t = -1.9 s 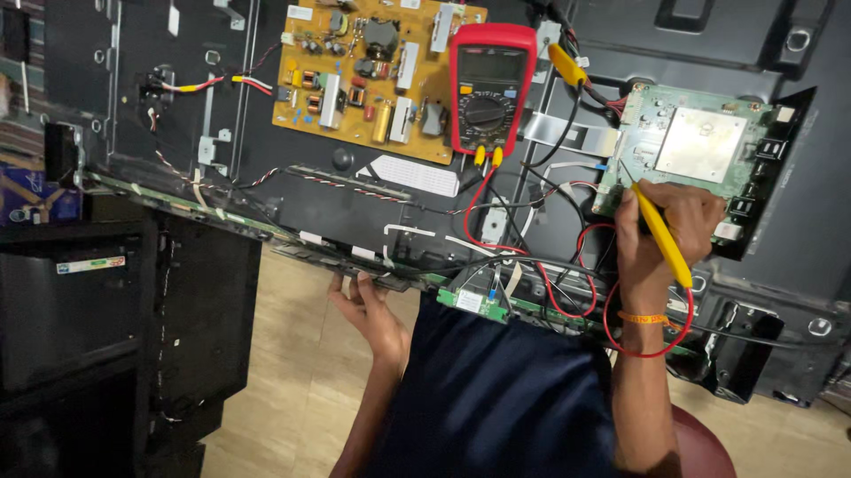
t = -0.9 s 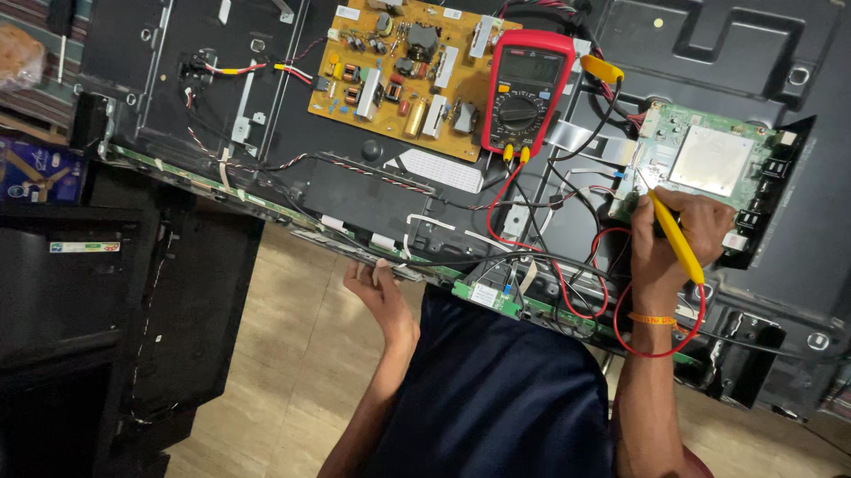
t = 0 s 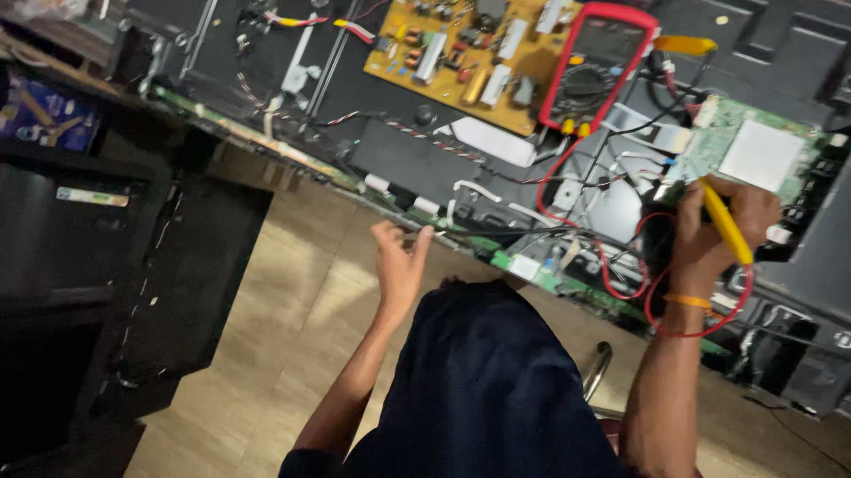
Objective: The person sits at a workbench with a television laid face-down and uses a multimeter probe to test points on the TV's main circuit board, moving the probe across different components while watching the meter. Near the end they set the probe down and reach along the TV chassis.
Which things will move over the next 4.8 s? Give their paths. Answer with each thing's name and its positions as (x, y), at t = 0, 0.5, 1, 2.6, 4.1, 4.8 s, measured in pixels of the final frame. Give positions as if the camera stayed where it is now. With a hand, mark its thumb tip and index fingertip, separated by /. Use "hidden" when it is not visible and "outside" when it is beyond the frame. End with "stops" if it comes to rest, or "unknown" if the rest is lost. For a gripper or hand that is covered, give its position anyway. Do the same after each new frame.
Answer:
left hand: (426, 230)/(399, 221) (384, 243)/(379, 227) (385, 244)/(374, 228) (373, 239)/(375, 231) (376, 232)/(387, 225) (376, 238)/(379, 231)
right hand: (699, 201)/(706, 199) (680, 192)/(669, 188) (669, 183)/(655, 181) unknown

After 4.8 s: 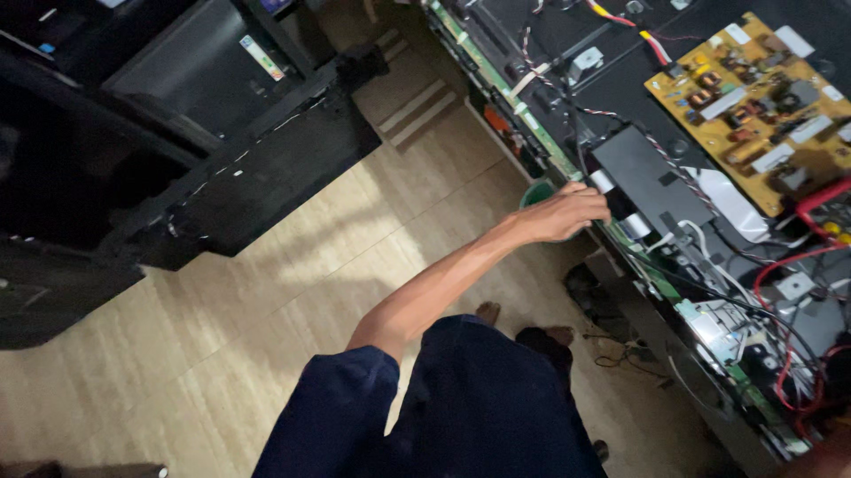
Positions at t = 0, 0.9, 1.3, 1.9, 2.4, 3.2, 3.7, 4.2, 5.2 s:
yellow multimeter probe with red lead: hidden hidden hidden outside (813, 458) outside outside outside hidden
left hand: (588, 228)/(604, 223) (587, 222)/(609, 223) (594, 224)/(610, 224) (602, 228)/(622, 226) (608, 231)/(628, 231) (602, 227)/(624, 225) (597, 219)/(630, 218) (600, 210)/(614, 196) (535, 160)/(568, 155)
right hand: outside/(835, 387) outside outside outside (850, 443)/outside outside outside outside (571, 240)/(610, 226)

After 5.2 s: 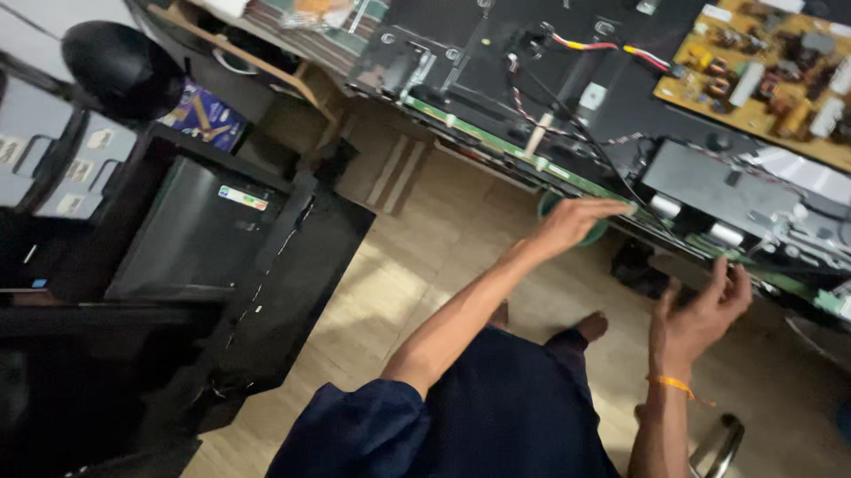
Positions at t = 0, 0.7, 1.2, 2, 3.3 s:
left hand: (595, 217)/(633, 202) (622, 207)/(615, 211) (646, 213)/(644, 219) (707, 239)/(702, 251) (640, 212)/(626, 208)
right hand: (677, 284)/(721, 261) (657, 289)/(737, 261) (676, 296)/(763, 274) (793, 295)/(790, 294) outside

